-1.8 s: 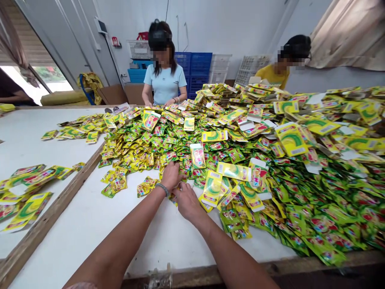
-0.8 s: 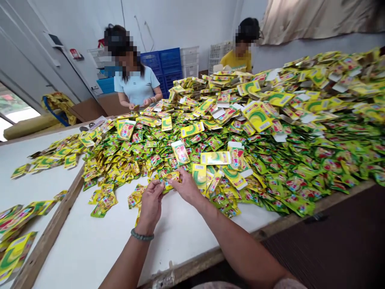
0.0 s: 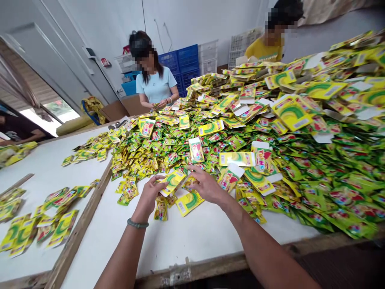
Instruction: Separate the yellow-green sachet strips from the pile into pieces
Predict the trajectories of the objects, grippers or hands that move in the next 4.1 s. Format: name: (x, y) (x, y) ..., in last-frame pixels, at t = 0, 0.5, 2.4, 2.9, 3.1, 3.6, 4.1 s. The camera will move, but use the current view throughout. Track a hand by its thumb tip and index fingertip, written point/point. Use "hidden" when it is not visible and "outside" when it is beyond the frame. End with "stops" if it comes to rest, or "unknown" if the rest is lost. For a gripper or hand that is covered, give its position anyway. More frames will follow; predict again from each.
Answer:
yellow-green carton: (173, 182) (168, 177) hidden (62, 209) stops
bunch of yellow and green sachets: (190, 181) (183, 184) hidden hidden hidden hidden hidden
bunch of yellow and green sachets: hidden hidden (172, 175) (178, 177) (181, 182) (192, 176) (186, 179)
right hand: (192, 184)/(187, 181) (182, 182)/(182, 179) (183, 179)/(176, 172) (186, 178)/(183, 174) (189, 176)/(189, 171) (194, 178)/(192, 175) (187, 178)/(189, 173)

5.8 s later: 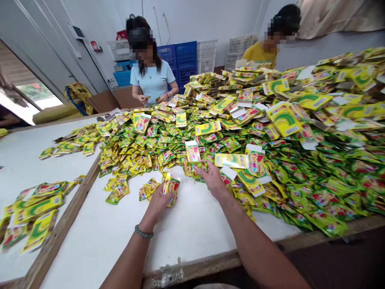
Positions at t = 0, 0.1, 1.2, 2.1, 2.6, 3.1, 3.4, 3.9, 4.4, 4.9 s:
yellow-green carton: (171, 189) (173, 192) (175, 195) (93, 208) (34, 217) stops
yellow-green carton: (192, 152) (192, 152) (192, 152) (192, 152) (194, 166) stops
bunch of yellow and green sachets: (196, 169) (190, 175) (184, 182) hidden hidden hidden hidden hidden hidden hidden
bunch of yellow and green sachets: hidden hidden hidden (166, 176) (170, 181) (169, 186) (165, 186) (176, 179) (184, 175) (184, 174)
right hand: (194, 168)/(195, 164) (191, 172)/(192, 168) (182, 181)/(184, 181) (192, 171)/(194, 164) (186, 175)/(185, 176) (186, 176)/(183, 169) (179, 182)/(178, 172) (178, 181)/(181, 173) (190, 173)/(193, 169) (186, 174)/(189, 175)

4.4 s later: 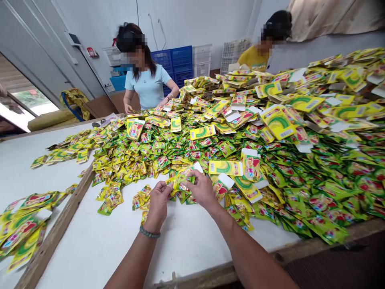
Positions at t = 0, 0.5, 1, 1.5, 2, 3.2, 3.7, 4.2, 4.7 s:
yellow-green carton: (190, 173) (190, 173) (189, 172) (173, 196) (169, 204) hidden hidden hidden hidden
bunch of yellow and green sachets: (177, 183) (177, 183) (208, 166) (188, 184) (175, 191) hidden hidden hidden hidden
bunch of green and yellow sachets: hidden hidden hidden hidden hidden (166, 196) (165, 196) (171, 195) (166, 205)
left hand: (174, 184)/(168, 187) (180, 186)/(172, 186) (193, 180)/(188, 175) (178, 199)/(176, 194) (171, 197)/(170, 190) unknown
right hand: (184, 180)/(187, 177) (181, 182)/(184, 183) (205, 165)/(207, 160) (183, 185)/(186, 184) (177, 187)/(176, 187) (167, 207)/(163, 203) (166, 192)/(164, 188) (169, 190)/(170, 189) (176, 190)/(178, 187)

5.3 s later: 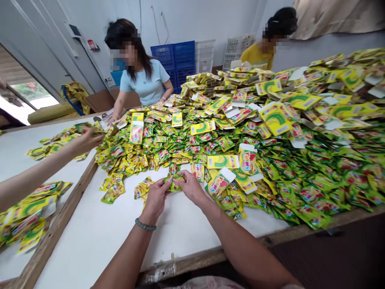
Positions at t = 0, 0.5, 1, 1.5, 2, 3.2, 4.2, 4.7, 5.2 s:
yellow-green carton: (137, 132) (137, 163) (127, 174) (127, 174) (127, 174) (164, 195) (161, 194) (160, 198) (29, 196)
green sachet: hidden (173, 216) (162, 249) stops
bunch of green and yellow sachets: (174, 184) (148, 178) (143, 186) (164, 186) (161, 189) (178, 176) hidden hidden hidden
left hand: (173, 179)/(174, 180) (146, 173)/(144, 174) (146, 184)/(144, 181) (165, 190)/(163, 186) (158, 190)/(153, 183) (166, 194)/(168, 190) (166, 193)/(168, 186) (167, 191)/(168, 185) (97, 180)/(79, 172)
right hand: (174, 179)/(177, 175) (171, 200)/(170, 198) (165, 187)/(162, 186) (166, 181)/(168, 182) (162, 187)/(163, 184) (172, 176)/(175, 178) (169, 181)/(171, 180) (163, 186)/(163, 181) (214, 168)/(223, 157)

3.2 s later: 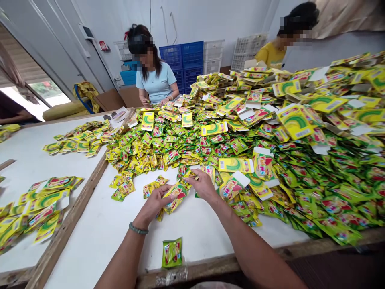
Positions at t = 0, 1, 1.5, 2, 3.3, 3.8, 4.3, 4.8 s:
yellow-green carton: (176, 197) (173, 196) (172, 200) (49, 190) (52, 189) stops
yellow-green carton: (233, 186) (233, 186) (233, 186) (233, 183) (175, 219) stops
bunch of yellow and green sachets: hidden hidden hidden hidden (166, 181) (179, 178) (193, 170) (180, 179)
left hand: (178, 196)/(179, 192) (178, 195)/(179, 187) (179, 192)/(179, 187) (111, 178)/(94, 169) (166, 181)/(165, 181) (169, 179)/(169, 179) (181, 179)/(176, 174) (176, 182)/(171, 180)
right hand: (184, 178)/(186, 179) (181, 183)/(182, 182) (175, 187)/(174, 183) (228, 171)/(238, 161) (178, 175)/(178, 171) (181, 177)/(184, 178) (192, 169)/(197, 173) (182, 176)/(183, 177)

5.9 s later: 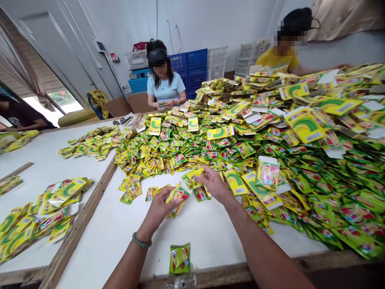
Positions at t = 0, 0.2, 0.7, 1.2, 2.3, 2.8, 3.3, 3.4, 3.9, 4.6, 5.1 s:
yellow-green carton: (177, 198) (181, 202) (177, 202) (175, 203) (105, 190) (102, 196) (102, 196) (102, 196) (102, 196) (118, 194) (130, 186)
bunch of yellow and green sachets: (193, 178) (192, 185) (187, 188) hidden hidden hidden hidden hidden hidden hidden hidden
green sachet with red print: (202, 193) (202, 193) hidden hidden (173, 193) (165, 196) (149, 198) (150, 198) (165, 190) (168, 202) (175, 197)
left hand: (180, 199)/(177, 190) (182, 197)/(180, 191) (179, 197)/(177, 190) (174, 196)/(172, 192) (126, 185)/(122, 181) (173, 190)/(172, 194) (169, 189)/(170, 191) (167, 188)/(168, 191) (132, 187)/(125, 184) (117, 204)/(112, 196) (135, 186)/(131, 190)
right hand: (195, 175)/(196, 173) (191, 184)/(195, 184) (185, 189)/(183, 186) (183, 189)/(183, 180) (177, 192)/(175, 189) (175, 194)/(177, 186) (172, 191)/(173, 191) (172, 191)/(173, 190) (177, 186)/(180, 187) (179, 194)/(180, 196) (182, 187)/(182, 191)

